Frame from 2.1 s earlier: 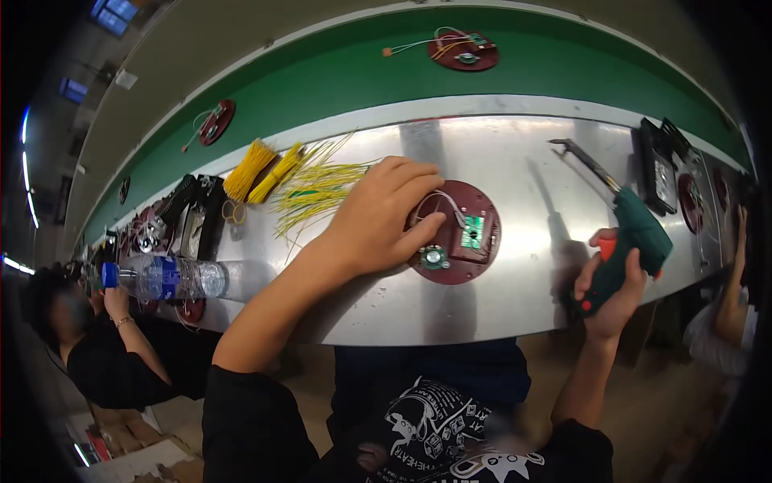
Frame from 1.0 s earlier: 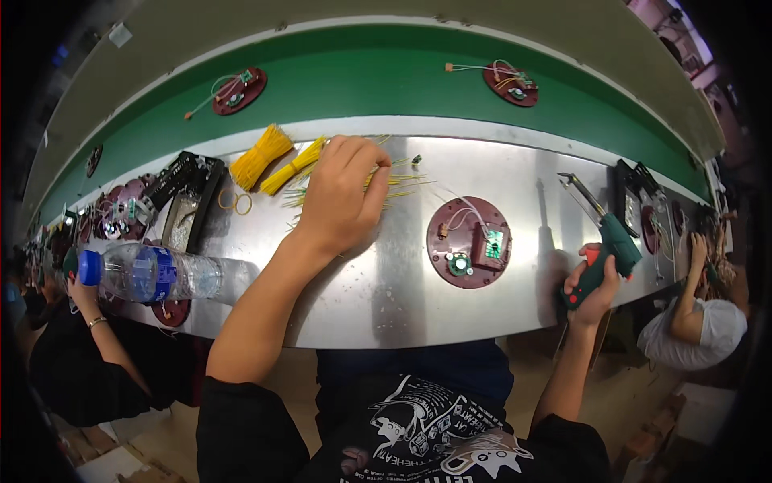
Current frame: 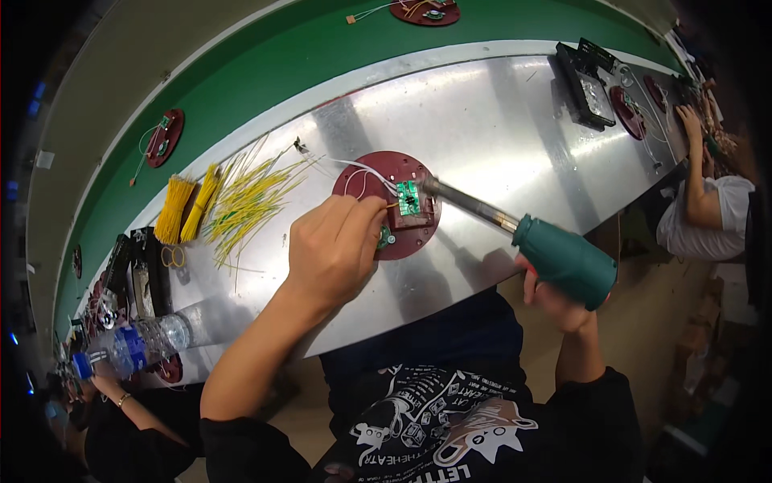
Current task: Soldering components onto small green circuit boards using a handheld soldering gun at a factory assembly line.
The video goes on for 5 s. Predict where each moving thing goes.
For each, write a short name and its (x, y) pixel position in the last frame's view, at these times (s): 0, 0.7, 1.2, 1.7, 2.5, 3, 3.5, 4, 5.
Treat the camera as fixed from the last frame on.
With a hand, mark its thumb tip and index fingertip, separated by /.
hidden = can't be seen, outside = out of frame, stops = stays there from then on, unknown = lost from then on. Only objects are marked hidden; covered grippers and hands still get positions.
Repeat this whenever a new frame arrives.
green soldering gun: (564, 260) (558, 265) (593, 242) (607, 180) (600, 178) (582, 190) (578, 245) (562, 252) (595, 213)
pair of thin yellow wires: (388, 206) (391, 205) (392, 203) (391, 205) (359, 220) (398, 204) stops
left hand: (377, 214)/(379, 205) (378, 217)/(379, 208) (383, 215)/(380, 210) (380, 218)/(379, 210) (330, 199)/(331, 171) (373, 227)/(388, 205) (382, 219)/(385, 207) stops
right hand: (534, 288)/(524, 247) (526, 297)/(523, 268) (558, 268)/(547, 235) (596, 195)/(566, 192) (589, 196)/(559, 187) (565, 212)/(544, 184) (557, 280)/(534, 234) (541, 288)/(529, 235) (575, 246)/(551, 202)

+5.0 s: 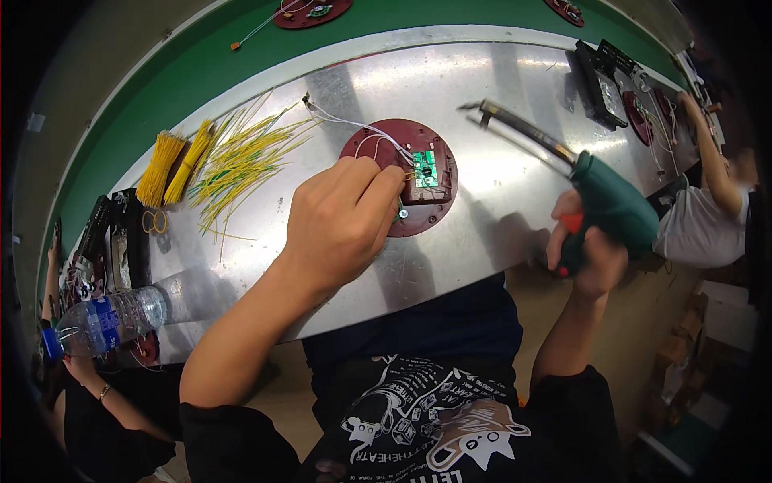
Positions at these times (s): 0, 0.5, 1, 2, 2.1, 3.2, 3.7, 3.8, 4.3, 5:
green soldering gun: (613, 203) (603, 160) (603, 159) (601, 158) (601, 158) (607, 177) (606, 173) (611, 175) (621, 166) (623, 166)
maroon disc with circuit board: (311, 8) (311, 8) (311, 8) (311, 8) (311, 8) (311, 8) outside (471, 17) (385, 208) (387, 211)
pair of thin yellow wires: (408, 175) (405, 178) (403, 178) (378, 186) outside stops
left hand: (392, 191)/(398, 177) (390, 189)/(394, 178) (388, 190)/(392, 179) (373, 197)/(372, 176) (369, 193)/(366, 167) outside outside outside (349, 177)/(346, 170) (410, 239)/(432, 209)
right hand: (594, 233)/(568, 188) (592, 176)/(563, 164) (590, 175)/(563, 162) (587, 177)/(566, 160) (586, 178)/(565, 162) (586, 181)/(576, 165) (586, 177)/(577, 162) (590, 179)/(580, 164) (599, 175)/(582, 161) (607, 177)/(588, 163)

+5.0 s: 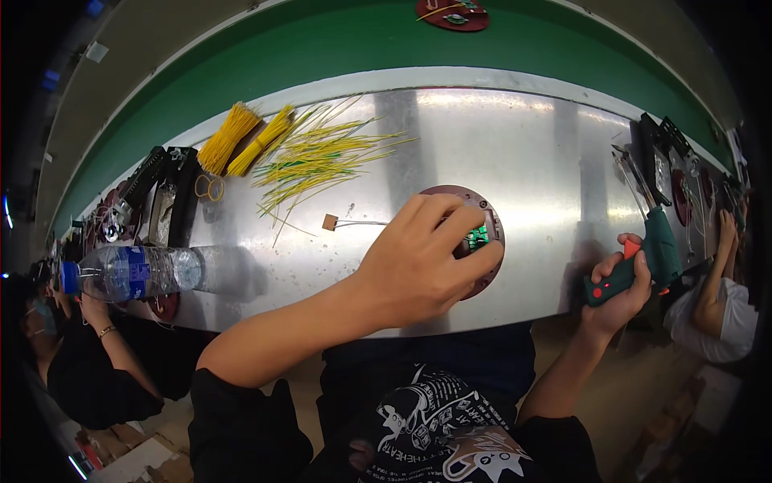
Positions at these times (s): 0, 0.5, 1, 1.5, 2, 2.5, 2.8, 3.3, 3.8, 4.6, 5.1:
green soldering gun: (660, 245) (661, 243) (661, 242) (661, 240) (661, 241) (661, 243) (660, 242) (661, 252) (592, 346) (586, 336) (605, 328)
pair of thin yellow wires: hidden hidden hidden hidden (351, 107) (363, 100) (351, 99) (459, 217) (453, 235) stops
left hand: (462, 271)/(491, 250) (472, 271)/(501, 223) (372, 150)/(367, 136) (344, 139)/(344, 133) (347, 111)/(344, 109) (351, 112)/(354, 107) (340, 102)/(344, 95) (433, 214)/(442, 204) (440, 251)/(424, 260) (429, 249)/(432, 251) (431, 248)/(432, 251)

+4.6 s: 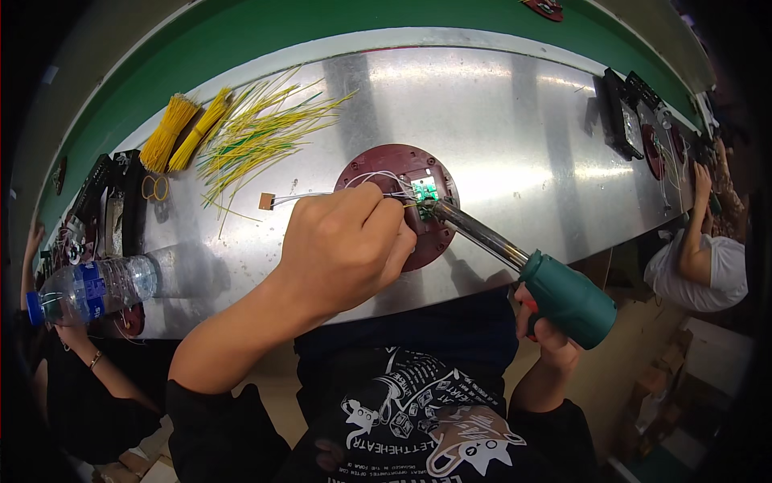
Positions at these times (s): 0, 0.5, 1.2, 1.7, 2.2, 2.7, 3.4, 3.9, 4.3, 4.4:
green soldering gun: (568, 297) (588, 287) (614, 218) (598, 263) (573, 302) (569, 302) (608, 177) (612, 183) stops
left hand: (384, 220)/(386, 221) (386, 219)/(387, 222) (392, 211)/(378, 215) (382, 224)/(398, 203) (389, 229)/(390, 222) (398, 223)/(385, 227) (394, 228)/(384, 229) (405, 224)/(396, 224) (403, 225)/(388, 226) (405, 224)/(394, 213)
right hand: (529, 316)/(527, 291) (555, 316)/(546, 272) (598, 239)/(568, 218) (571, 292)/(553, 247) (535, 328)/(533, 291) (531, 326)/(531, 297) (603, 201)/(573, 191) (595, 198)/(570, 186) stops

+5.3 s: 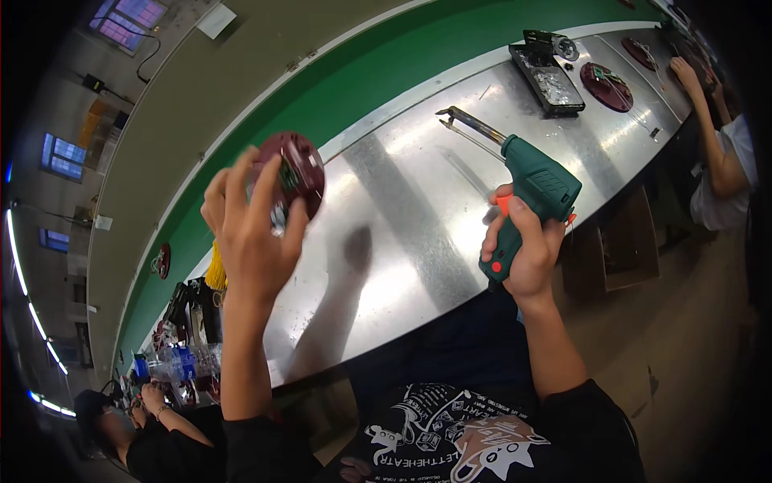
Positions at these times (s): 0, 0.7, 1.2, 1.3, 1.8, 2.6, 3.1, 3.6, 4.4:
green soldering gun: (540, 178) (543, 181) (547, 170) (550, 168) (549, 158) (548, 155) (542, 157) (540, 161) (546, 176)
maroon disc with circuit board: (285, 184) (257, 154) stops
maroon disc with circuit board: (164, 260) (164, 260) (164, 260) (164, 260) (164, 260) (164, 260) (164, 260) (164, 260) (207, 201)
black smartphone: hidden hidden hidden hidden hidden (262, 396) (249, 337) (233, 310) (237, 335)
left hand: (308, 223)/(284, 179) (357, 393)/(351, 388) (374, 415)/(367, 398) (378, 421)/(371, 399) (384, 423)/(378, 403) (292, 410)/(252, 381) (245, 326)/(235, 315) (240, 307)/(224, 299) (206, 206)/(197, 199)
right hand: (515, 199)/(499, 191) (520, 208)/(504, 199) (533, 192)/(514, 186) (534, 191)/(516, 185) (536, 177)/(514, 177) (533, 175)/(510, 174) (529, 178)/(510, 179) (524, 185)/(507, 187) (529, 200)/(515, 194)

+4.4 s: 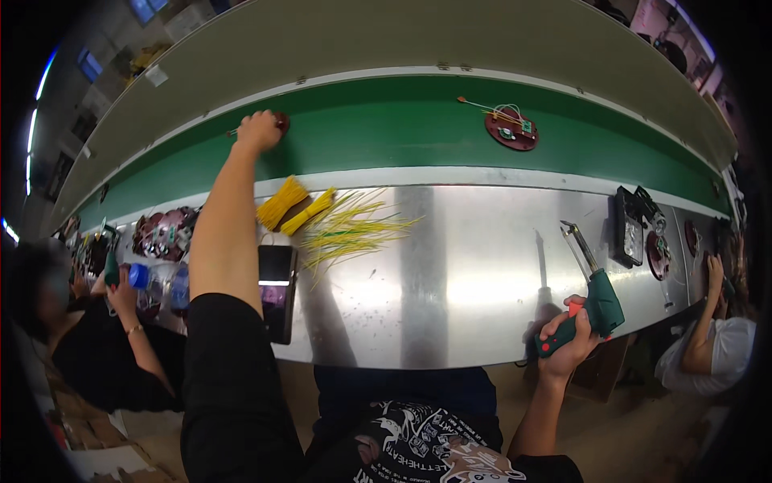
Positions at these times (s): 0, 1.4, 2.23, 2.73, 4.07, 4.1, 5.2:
green soldering gun: (603, 302) (609, 300) (609, 299) (608, 299) (604, 306) (600, 311) (557, 374)
maroon disc with circuit board: (275, 124) (448, 304) (441, 300) stops
pair of thin yellow wires: hidden hidden hidden (373, 222) (438, 287) (446, 296) (450, 302)
left hand: (276, 129)/(270, 116) (435, 316)/(442, 299) (454, 326)/(475, 300) (364, 231)/(369, 219) (408, 276)/(419, 265) (417, 292)/(430, 281) (436, 316)/(443, 303)
right hand: (585, 311)/(575, 301) (590, 311)/(575, 297) (595, 309)/(579, 294) (592, 309)/(576, 296) (589, 320)/(576, 298) (586, 327)/(573, 301) (524, 391)/(527, 369)

